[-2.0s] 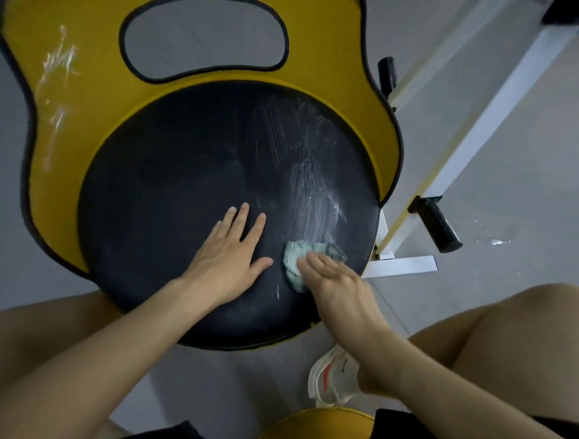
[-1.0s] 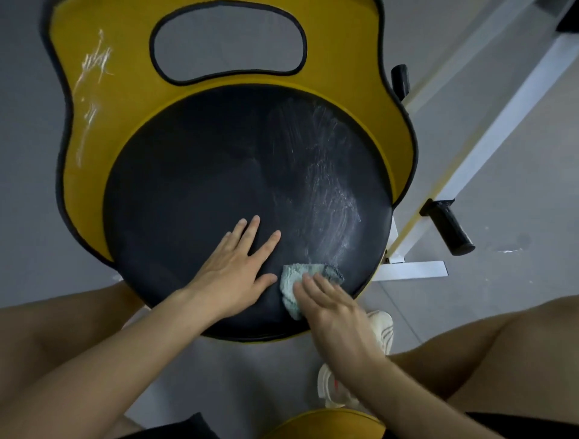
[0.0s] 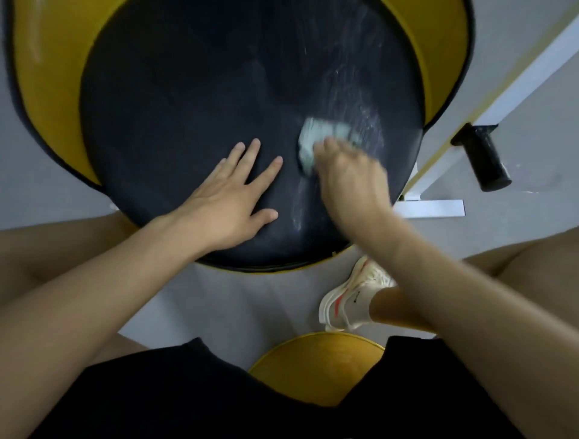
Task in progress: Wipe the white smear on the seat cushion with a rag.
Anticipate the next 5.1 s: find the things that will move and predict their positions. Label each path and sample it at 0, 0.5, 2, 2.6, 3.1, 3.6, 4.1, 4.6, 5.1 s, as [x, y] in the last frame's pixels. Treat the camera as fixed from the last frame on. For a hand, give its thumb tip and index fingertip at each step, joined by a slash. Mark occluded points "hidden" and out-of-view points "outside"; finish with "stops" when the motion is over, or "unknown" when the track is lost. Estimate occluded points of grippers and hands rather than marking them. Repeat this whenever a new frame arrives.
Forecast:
light green rag: [324, 142] [345, 123] [333, 82] [327, 104] [317, 87] outside outside [317, 72] [318, 69]
left hand: [277, 207]/[278, 150] [283, 207]/[284, 143] [299, 158]/[292, 95] [303, 158]/[296, 90] [297, 147]/[289, 83] [297, 140]/[288, 75] [305, 101]/[293, 39] [299, 104]/[286, 35] [297, 103]/[281, 34]
right hand: [335, 164]/[325, 161] [352, 147]/[341, 142] [339, 105]/[332, 101] [334, 128]/[327, 126] [326, 116]/[316, 107] [323, 17]/[321, 21] [336, 20]/[331, 17] [328, 96]/[315, 86] [325, 92]/[313, 88]

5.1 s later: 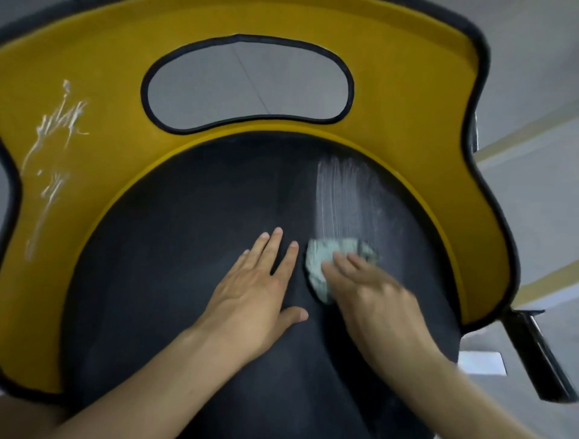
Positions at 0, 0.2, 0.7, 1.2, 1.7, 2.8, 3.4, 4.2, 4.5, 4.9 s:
light green rag: [336, 262] [332, 252] [347, 302] [343, 205] [336, 186] [348, 282] [349, 270] [342, 244] [339, 175] [337, 221]
right hand: [343, 290]/[329, 283] [343, 275]/[329, 271] [356, 333]/[337, 308] [346, 226]/[339, 226] [340, 206]/[332, 199] [356, 308]/[340, 289] [356, 304]/[343, 280] [344, 281]/[334, 250] [341, 199]/[334, 184] [344, 247]/[334, 237]

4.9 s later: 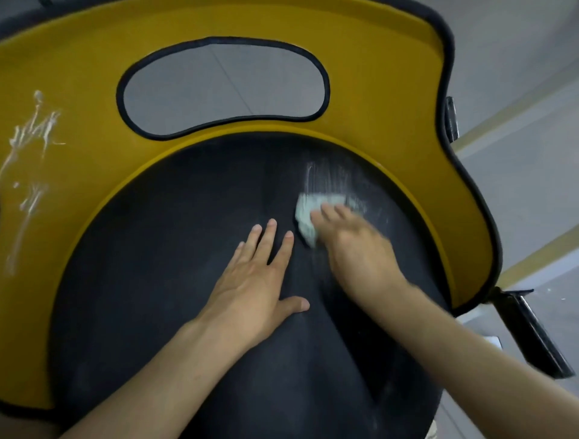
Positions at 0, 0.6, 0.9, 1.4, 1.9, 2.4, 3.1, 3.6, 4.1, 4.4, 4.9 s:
light green rag: [322, 215] [326, 253] [313, 166] [319, 185] [337, 298] [328, 185] [320, 174] [328, 223] [317, 231] [321, 190] [321, 254]
left hand: [310, 292]/[291, 220] [310, 293]/[291, 220] [309, 293]/[290, 221] [311, 293]/[289, 221] [311, 305]/[290, 233] [307, 301]/[294, 230] [308, 301]/[294, 231] [309, 300]/[295, 229] [309, 300]/[293, 232] [309, 299]/[294, 229] [306, 306]/[289, 235]
right hand: [331, 241]/[320, 231] [336, 292]/[323, 260] [314, 183]/[309, 176] [326, 204]/[318, 204] [346, 332]/[332, 298] [336, 212]/[325, 204] [323, 195]/[316, 188] [338, 252]/[327, 240] [321, 270]/[312, 242] [328, 210]/[318, 206] [324, 298]/[314, 259]

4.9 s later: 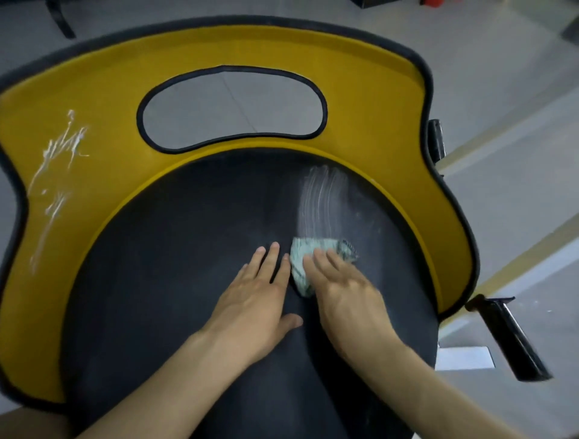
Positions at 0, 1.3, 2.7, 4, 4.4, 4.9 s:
light green rag: [318, 261] [326, 231] [339, 185] [350, 257] [349, 360] [346, 419]
left hand: [304, 307]/[290, 242] [303, 309]/[290, 244] [306, 332]/[301, 261] [301, 338]/[297, 278] [309, 370]/[304, 303] [298, 428]/[299, 353]
right hand: [320, 302]/[312, 264] [327, 255]/[322, 241] [345, 205]/[335, 189] [361, 280]/[346, 271] [367, 396]/[345, 359] outside/[337, 420]

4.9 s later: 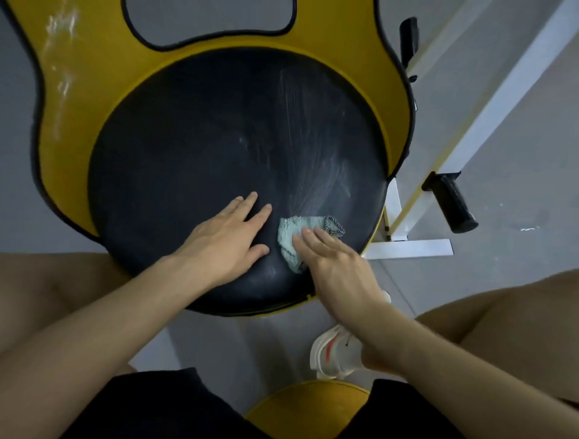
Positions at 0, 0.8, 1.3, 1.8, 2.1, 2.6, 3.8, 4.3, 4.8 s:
light green rag: [306, 238] [330, 221] [327, 204] [322, 194] [298, 215] [309, 218] [263, 211] [259, 172] [320, 93]
left hand: [269, 241]/[270, 195] [246, 276]/[249, 223] [248, 273]/[248, 217] [250, 261]/[251, 204] [248, 257]/[240, 190] [233, 251]/[228, 192] [223, 241]/[202, 189] [239, 186]/[208, 136] [270, 191]/[260, 135]
right hand: [319, 264]/[301, 243] [341, 248]/[323, 227] [343, 224]/[319, 205] [334, 211]/[317, 192] [305, 242]/[291, 223] [322, 242]/[306, 227] [274, 224]/[261, 222] [268, 188]/[259, 190] [323, 106]/[320, 108]

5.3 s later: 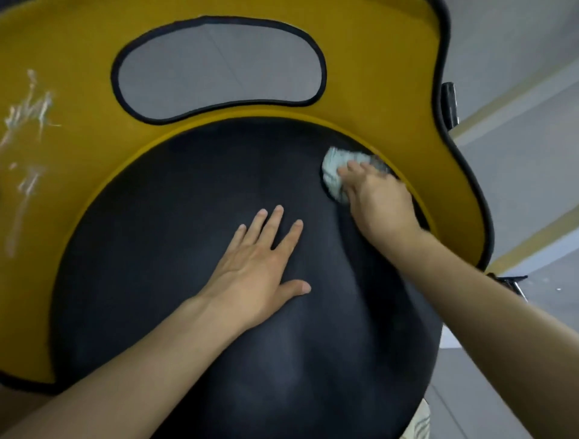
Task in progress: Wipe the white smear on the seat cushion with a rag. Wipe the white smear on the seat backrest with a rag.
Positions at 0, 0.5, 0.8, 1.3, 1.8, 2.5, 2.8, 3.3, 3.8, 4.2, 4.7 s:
light green rag: [348, 171] [327, 193] [313, 154] [365, 196] [381, 318] [372, 182] [261, 128] [149, 217] [20, 291] [32, 279] [18, 301]
left hand: [310, 277]/[299, 210] [304, 273]/[299, 210] [303, 275]/[297, 213] [315, 296]/[312, 233] [316, 309]/[316, 244] [297, 305]/[296, 241] [248, 281]/[237, 220] [132, 295]/[100, 229] [13, 368]/outside [1, 368]/outside outside
right hand: [352, 184]/[346, 186] [333, 207]/[325, 209] [319, 171]/[314, 173] [369, 210]/[359, 200] [402, 362]/[378, 319] [376, 199]/[372, 200] [266, 140]/[261, 139] [155, 229]/[152, 232] [14, 309]/[1, 277] [53, 308]/[23, 272] [36, 348]/[9, 292]

